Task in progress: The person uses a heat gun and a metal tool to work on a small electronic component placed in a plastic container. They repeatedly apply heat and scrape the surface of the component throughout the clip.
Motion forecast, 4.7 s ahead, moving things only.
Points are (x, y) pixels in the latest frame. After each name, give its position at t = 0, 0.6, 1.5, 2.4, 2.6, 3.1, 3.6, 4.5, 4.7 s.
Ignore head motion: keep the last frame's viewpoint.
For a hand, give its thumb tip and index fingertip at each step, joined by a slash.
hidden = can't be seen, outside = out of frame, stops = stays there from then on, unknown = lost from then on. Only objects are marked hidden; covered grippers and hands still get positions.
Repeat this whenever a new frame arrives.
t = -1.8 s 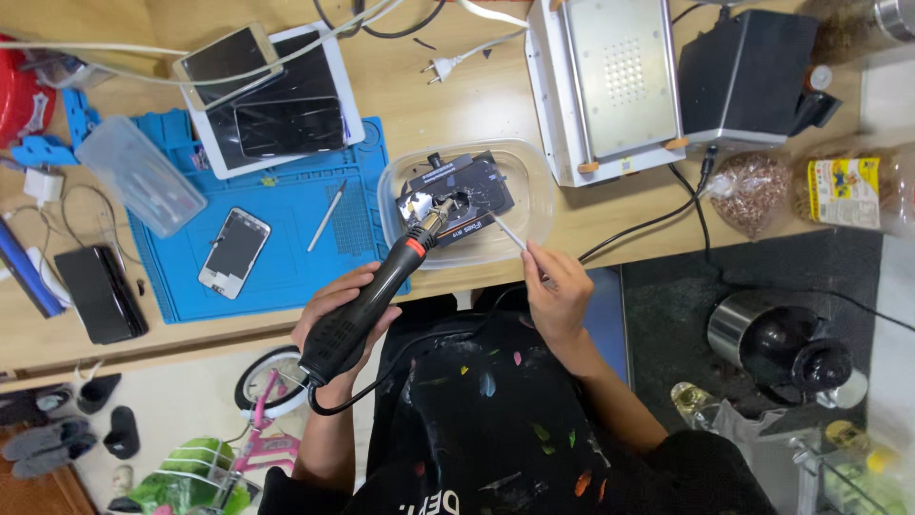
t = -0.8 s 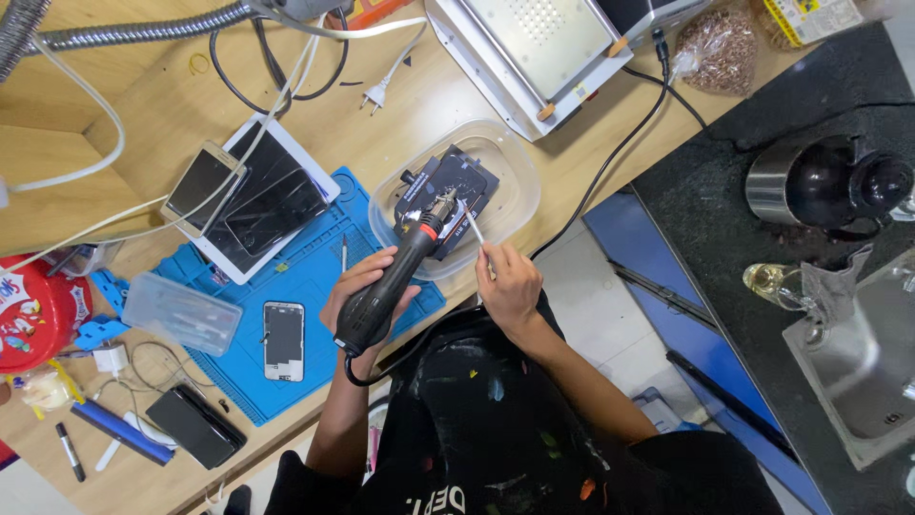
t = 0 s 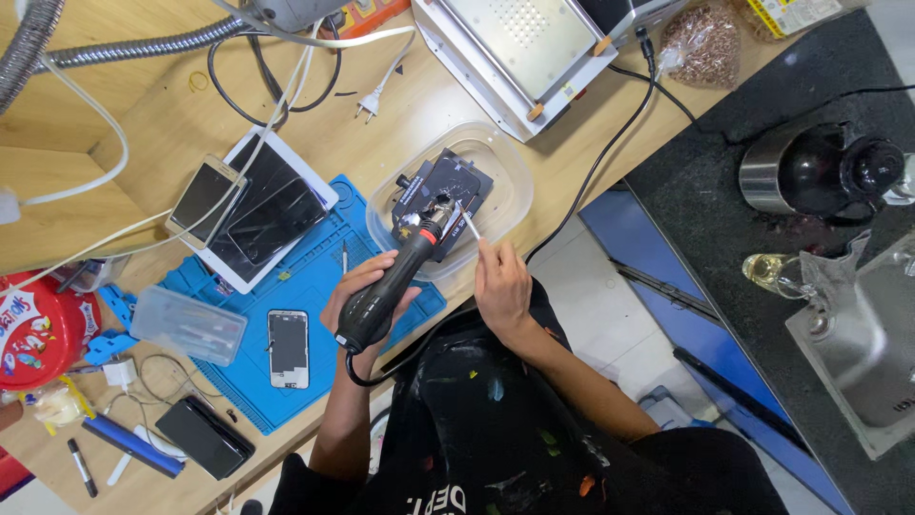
black heat gun with red ring: (389, 285) (383, 282) (330, 353) (329, 377) (331, 377) (331, 375) (347, 343) (359, 302) (358, 301)
thin metal scraping tool: (473, 230) (476, 219) (466, 206) (385, 169) (372, 167) (393, 154) (477, 153) (465, 208) (463, 218)
left hand: (421, 289)/(383, 270) (415, 285)/(375, 269) (357, 343)/(310, 349) (355, 365)/(312, 379) (356, 363)/(312, 381) (356, 363)/(313, 379) (377, 329)/(330, 334) (397, 299)/(349, 288) (395, 298)/(346, 288)
right hand: (480, 258)/(481, 239) (488, 241)/(485, 227) (474, 201)/(473, 198) (389, 173)/(382, 169) (373, 172)/(370, 165) (390, 156)/(396, 154) (469, 157)/(467, 150) (480, 217)/(473, 204) (477, 227)/(471, 214)

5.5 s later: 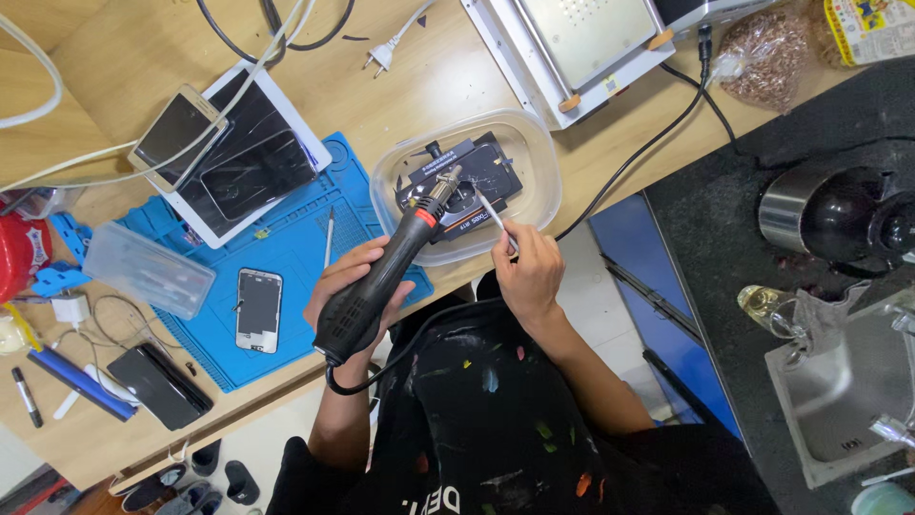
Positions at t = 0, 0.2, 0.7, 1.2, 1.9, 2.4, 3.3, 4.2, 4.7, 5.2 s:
black heat gun with red ring: (379, 279) (380, 278) (384, 281) (388, 281) (403, 284) (402, 285) (399, 282) (424, 282) (444, 286) (444, 284)
thin metal scraping tool: (495, 216) (495, 217) (500, 228) (497, 228) (493, 226) (496, 220) (507, 224) (509, 101) (463, 130) (462, 140)
left hand: (415, 287)/(370, 265) (416, 287)/(371, 262) (420, 289)/(375, 266) (421, 290)/(380, 267) (436, 293)/(394, 271) (435, 293)/(394, 272) (433, 290)/(391, 269) (458, 279)/(400, 268) (479, 285)/(429, 270) (478, 280)/(428, 270)
right hand: (503, 235)/(505, 224) (503, 236)/(505, 222) (507, 246)/(509, 237) (500, 255)/(505, 238) (494, 253)/(501, 241) (500, 248)/(504, 236) (512, 238)/(516, 232) (509, 100)/(483, 54) (456, 131)/(429, 108) (456, 145)/(426, 123)

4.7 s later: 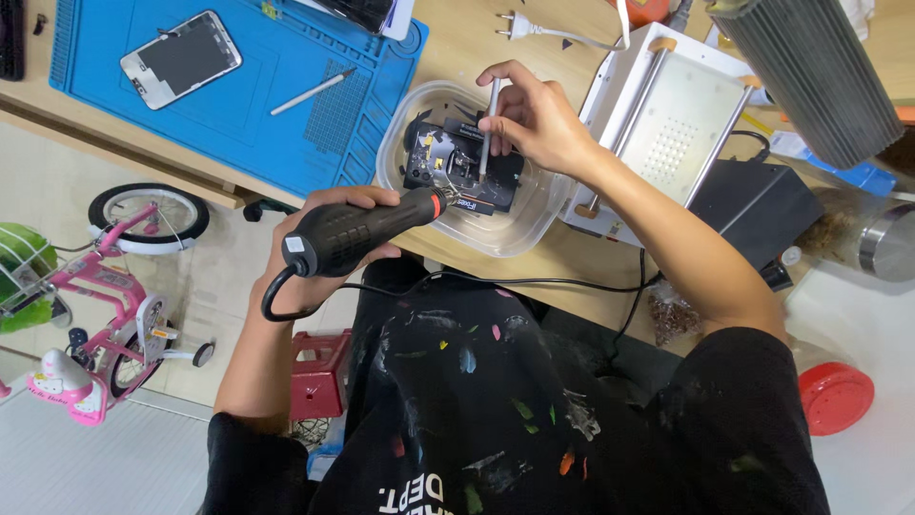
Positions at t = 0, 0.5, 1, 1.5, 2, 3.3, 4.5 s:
black heat gun with red ring: (369, 227) (368, 226) (377, 220) (370, 219) (370, 213) (391, 206) (387, 200)
thin metal scraping tool: (488, 129) (479, 135) (474, 136) (489, 143) (502, 150) (559, 195) (543, 209)
left hand: (397, 254)/(370, 203) (398, 249)/(368, 201) (401, 247)/(375, 199) (397, 243)/(370, 197) (396, 237)/(370, 191) (415, 229)/(390, 180) (413, 224)/(391, 174)
right hand: (482, 123)/(481, 85) (471, 133)/(467, 93) (468, 137)/(468, 105) (482, 128)/(490, 109) (502, 129)/(506, 118) (583, 186)/(589, 178) (567, 204)/(570, 203)

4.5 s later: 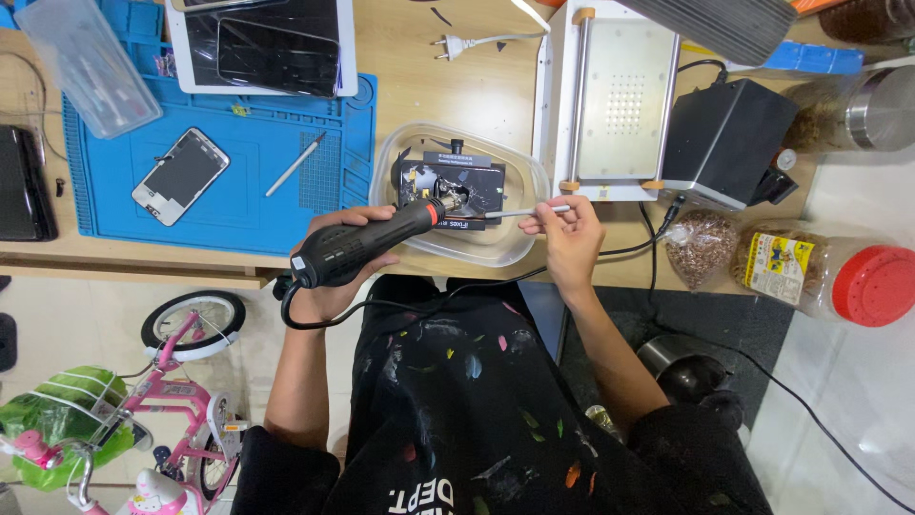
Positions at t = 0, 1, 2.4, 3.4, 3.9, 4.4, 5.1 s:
black heat gun with red ring: (369, 242) (384, 229) (489, 222) (477, 204) (475, 201) (493, 210) (488, 207)
thin metal scraping tool: (523, 213) (550, 234) (514, 257) (517, 237) (526, 251) (524, 248) (530, 244)
left hand: (398, 257)/(366, 218) (409, 248)/(381, 207) (496, 246)/(501, 203) (489, 229)/(486, 180) (485, 227)/(484, 177) (500, 235)/(503, 188) (499, 233)/(499, 185)
right hand: (544, 203)/(547, 202) (574, 229)/(575, 229) (505, 269)/(513, 261) (512, 253)/(519, 248) (519, 256)/(525, 259) (516, 257)/(517, 262) (526, 252)/(525, 256)

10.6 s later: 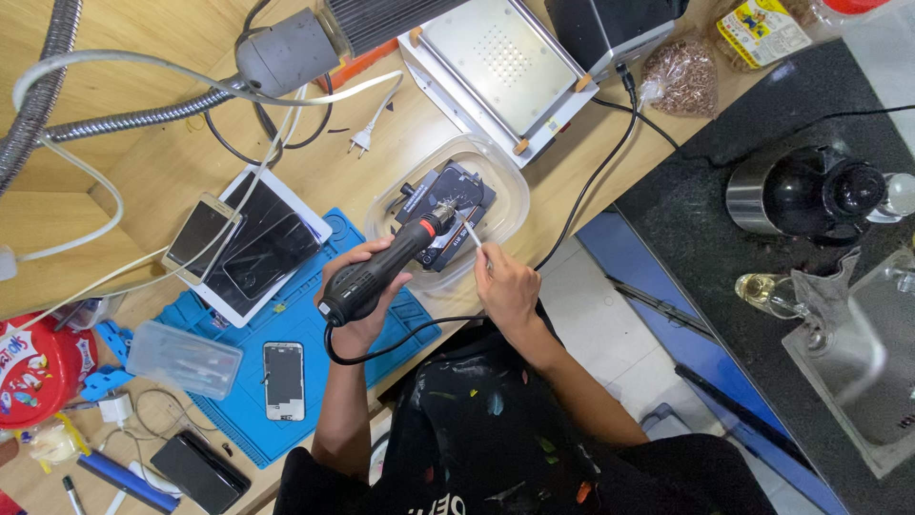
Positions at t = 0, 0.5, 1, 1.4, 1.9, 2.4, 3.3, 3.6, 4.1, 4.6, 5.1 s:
black heat gun with red ring: (382, 267) (380, 268) (378, 270) (376, 269) (376, 269) (375, 267) (375, 266) (376, 267) (366, 268) (363, 262) (361, 261)
thin metal scraping tool: (476, 239) (470, 237) (468, 238) (464, 234) (467, 236) (475, 242) (469, 234) (471, 230) (488, 221) (468, 216) (478, 209)
left hand: (411, 276)/(369, 252) (409, 274)/(366, 251) (408, 277)/(365, 254) (405, 277)/(362, 254) (403, 277)/(360, 254) (404, 275)/(360, 253) (404, 275)/(360, 252) (405, 275)/(360, 253) (393, 273)/(348, 252) (392, 268)/(344, 251) (389, 265)/(342, 248)
right hand: (479, 252)/(484, 254) (473, 251)/(478, 253) (476, 253)/(480, 251) (468, 254)/(474, 254) (474, 249)/(478, 248) (478, 251)/(484, 249) (475, 246)/(478, 244) (479, 242)/(483, 242) (493, 229)/(496, 230) (473, 227)/(479, 226) (483, 220)/(487, 218)

